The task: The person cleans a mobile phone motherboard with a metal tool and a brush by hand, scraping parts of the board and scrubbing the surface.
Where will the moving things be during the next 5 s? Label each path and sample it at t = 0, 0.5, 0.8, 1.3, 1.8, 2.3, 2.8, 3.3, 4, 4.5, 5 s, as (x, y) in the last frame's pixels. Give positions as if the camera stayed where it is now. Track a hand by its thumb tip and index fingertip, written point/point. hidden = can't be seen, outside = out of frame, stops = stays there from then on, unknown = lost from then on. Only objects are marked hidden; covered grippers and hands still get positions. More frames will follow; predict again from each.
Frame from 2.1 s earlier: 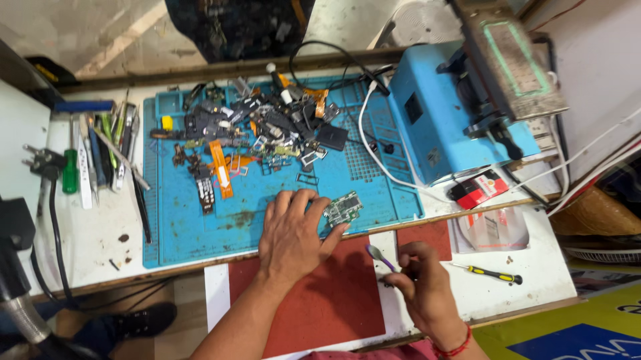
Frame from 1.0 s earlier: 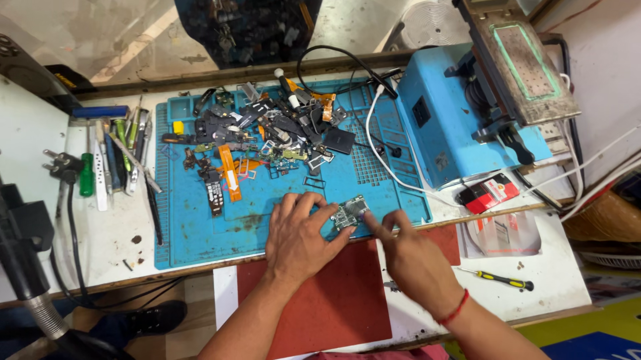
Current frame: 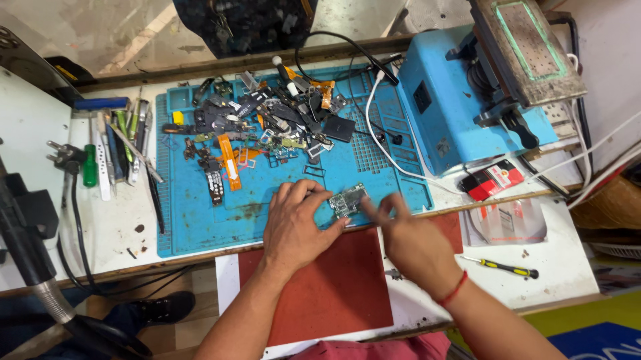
purple toothbrush: (364, 201) (363, 202) (364, 213) (367, 203) (357, 208) (367, 206) (354, 207) (354, 206) (353, 219) stops
right hand: (390, 227)/(365, 199) (392, 234)/(367, 207) (405, 254)/(369, 210) (403, 232)/(374, 202) (385, 230)/(361, 204) (393, 234)/(373, 207) (389, 235)/(360, 209) (382, 231)/(359, 209) (393, 246)/(361, 219) (379, 239)/(362, 213) (392, 242)/(362, 218)

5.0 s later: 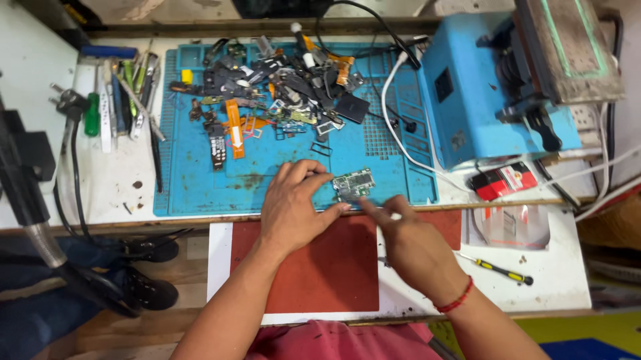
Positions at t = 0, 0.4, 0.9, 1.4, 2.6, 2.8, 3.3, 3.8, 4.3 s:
purple toothbrush: (355, 198) (371, 189) (360, 172) (374, 181) (360, 179) (380, 189) (351, 185) (383, 190) (376, 188)
right hand: (388, 227)/(362, 199) (400, 226)/(378, 193) (394, 209)/(374, 177) (397, 210)/(384, 181) (400, 199)/(369, 176) (414, 205)/(389, 185) (397, 203)/(367, 189) (408, 211)/(388, 189) (395, 216)/(380, 190)

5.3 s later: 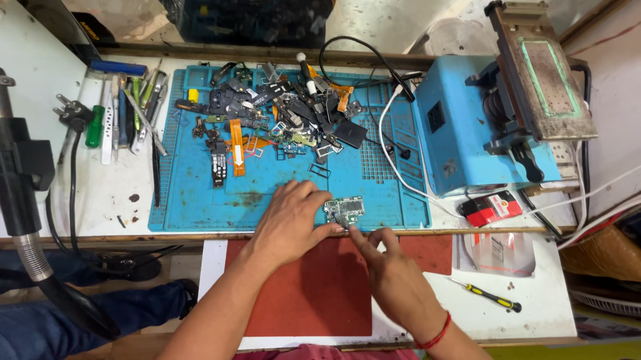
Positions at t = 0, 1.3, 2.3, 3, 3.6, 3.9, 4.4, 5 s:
purple toothbrush: (347, 225) (359, 217) (361, 206) (342, 222) (358, 205) (355, 222) (340, 207) (350, 222)
left hand: (341, 229)/(329, 198) (347, 230)/(334, 205) (341, 232)/(331, 213) (339, 231)/(331, 207) (341, 233)/(329, 209) (344, 232)/(330, 206) (338, 236)/(327, 208) (340, 238)/(326, 211)
right hand: (369, 260)/(352, 228) (385, 251)/(362, 221) (392, 241)/(368, 206) (374, 258)/(349, 225) (385, 239)/(365, 208) (386, 260)/(359, 222) (373, 244)/(351, 208) (369, 253)/(353, 221)

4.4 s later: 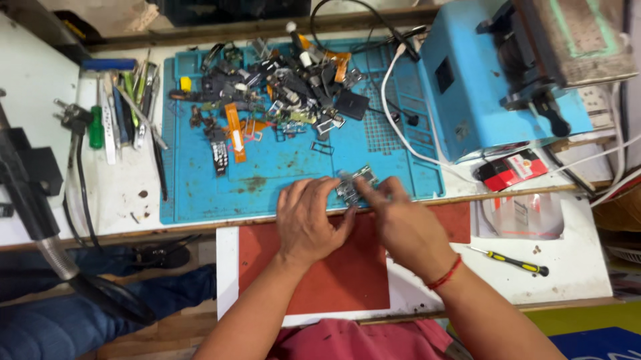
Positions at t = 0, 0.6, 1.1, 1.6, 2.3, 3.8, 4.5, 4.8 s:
purple toothbrush: (351, 179) (362, 193) (364, 187) (369, 191) (365, 183) (370, 200) (365, 196) (371, 190)
left hand: (351, 208)/(335, 181) (352, 210)/(335, 185) (352, 210)/(335, 184) (354, 209)/(335, 182) (381, 273)/(361, 271) (358, 213)/(343, 180) (360, 208)/(341, 180) (362, 205)/(342, 178)
right hand: (388, 213)/(362, 179) (384, 223)/(364, 192) (384, 215)/(366, 188) (401, 226)/(372, 194) (395, 220)/(371, 186) (399, 230)/(374, 195) (398, 229)/(372, 198) (406, 219)/(377, 190)

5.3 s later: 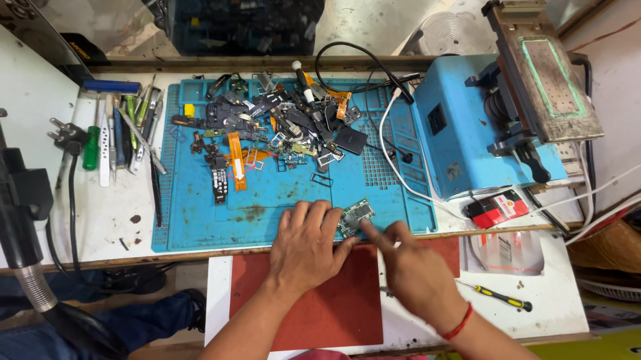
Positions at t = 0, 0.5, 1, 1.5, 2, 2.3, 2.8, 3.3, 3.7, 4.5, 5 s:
green phone motherboard: (355, 217) (352, 218) (349, 218) (349, 215) (348, 208) (348, 204) (347, 218) stops
purple toothbrush: (359, 222) (361, 221) (367, 209) (367, 201) (364, 214) (367, 217) (354, 220) (353, 225) (364, 224) (352, 200) (350, 209)
left hand: (355, 239)/(338, 213) (350, 238)/(337, 212) (348, 237)/(336, 211) (346, 234)/(335, 208) (349, 230)/(335, 208) (355, 226)/(336, 202) (343, 238)/(336, 211) (346, 238)/(339, 213) (349, 234)/(337, 203) (345, 237)/(336, 204) (342, 240)/(334, 203)
right hand: (385, 252)/(362, 219) (399, 250)/(370, 218) (402, 241)/(377, 209) (405, 232)/(373, 200) (394, 260)/(373, 219) (393, 260)/(374, 219) (400, 248)/(362, 223) (377, 258)/(357, 223) (399, 267)/(367, 224) (378, 259)/(359, 204) (369, 245)/(356, 211)

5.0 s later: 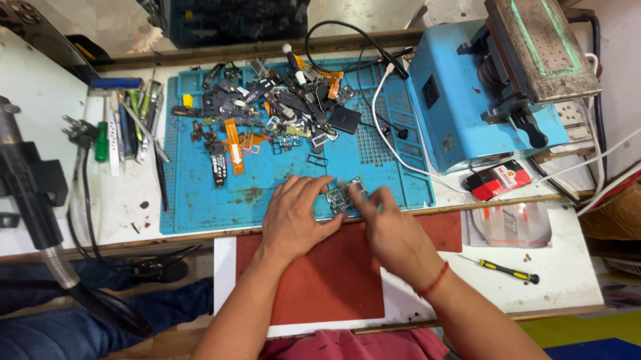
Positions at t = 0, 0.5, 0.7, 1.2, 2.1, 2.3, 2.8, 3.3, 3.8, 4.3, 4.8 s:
purple toothbrush: (348, 187) (350, 185) (357, 188) (362, 191) (346, 204) (348, 204) (359, 191) (365, 187) (348, 195) (337, 200) (355, 204)
right hand: (368, 221)/(354, 188) (373, 226)/(355, 187) (379, 214)/(358, 188) (391, 220)/(365, 190) (383, 236)/(350, 201) (385, 238)/(353, 206) (392, 218)/(363, 191) (404, 198)/(368, 182) (396, 200)/(351, 190) (380, 214)/(339, 198) (374, 238)/(359, 202)

